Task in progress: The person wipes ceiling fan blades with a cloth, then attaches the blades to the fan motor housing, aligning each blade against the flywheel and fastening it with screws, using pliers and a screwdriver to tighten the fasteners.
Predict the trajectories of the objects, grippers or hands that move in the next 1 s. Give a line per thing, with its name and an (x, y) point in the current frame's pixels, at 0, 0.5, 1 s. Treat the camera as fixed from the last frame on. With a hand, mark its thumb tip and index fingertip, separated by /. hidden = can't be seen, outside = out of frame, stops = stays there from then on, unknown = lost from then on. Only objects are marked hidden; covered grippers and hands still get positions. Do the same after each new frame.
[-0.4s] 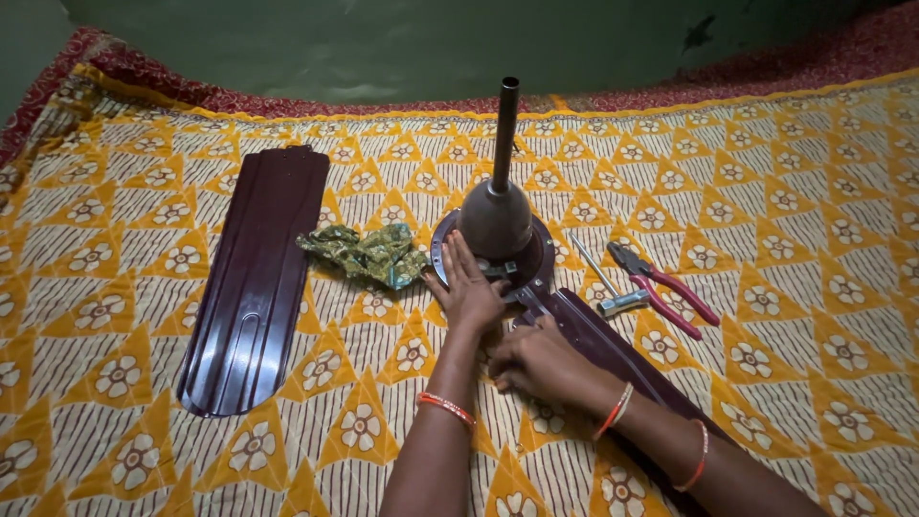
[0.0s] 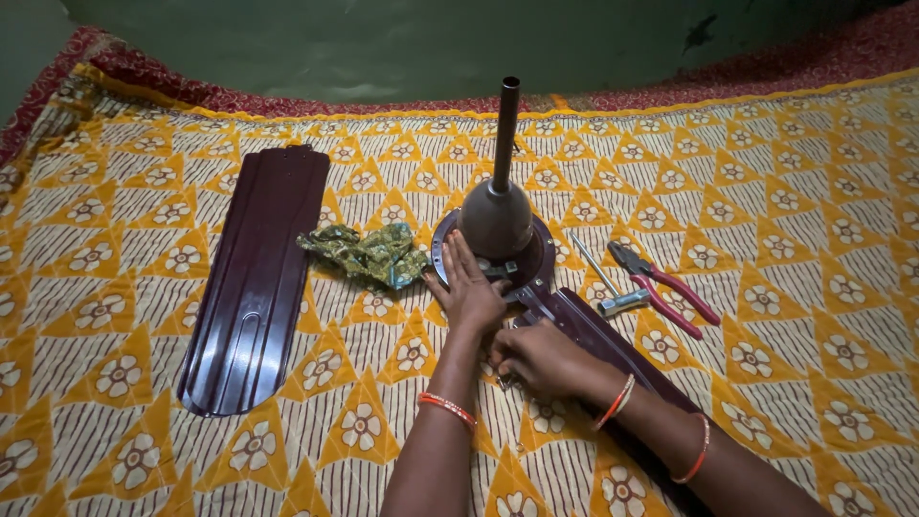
left hand: (505, 282)/(451, 231) (508, 290)/(450, 233) (521, 299)/(448, 233)
right hand: (503, 368)/(500, 363) (529, 416)/(514, 413) (526, 454)/(514, 450)

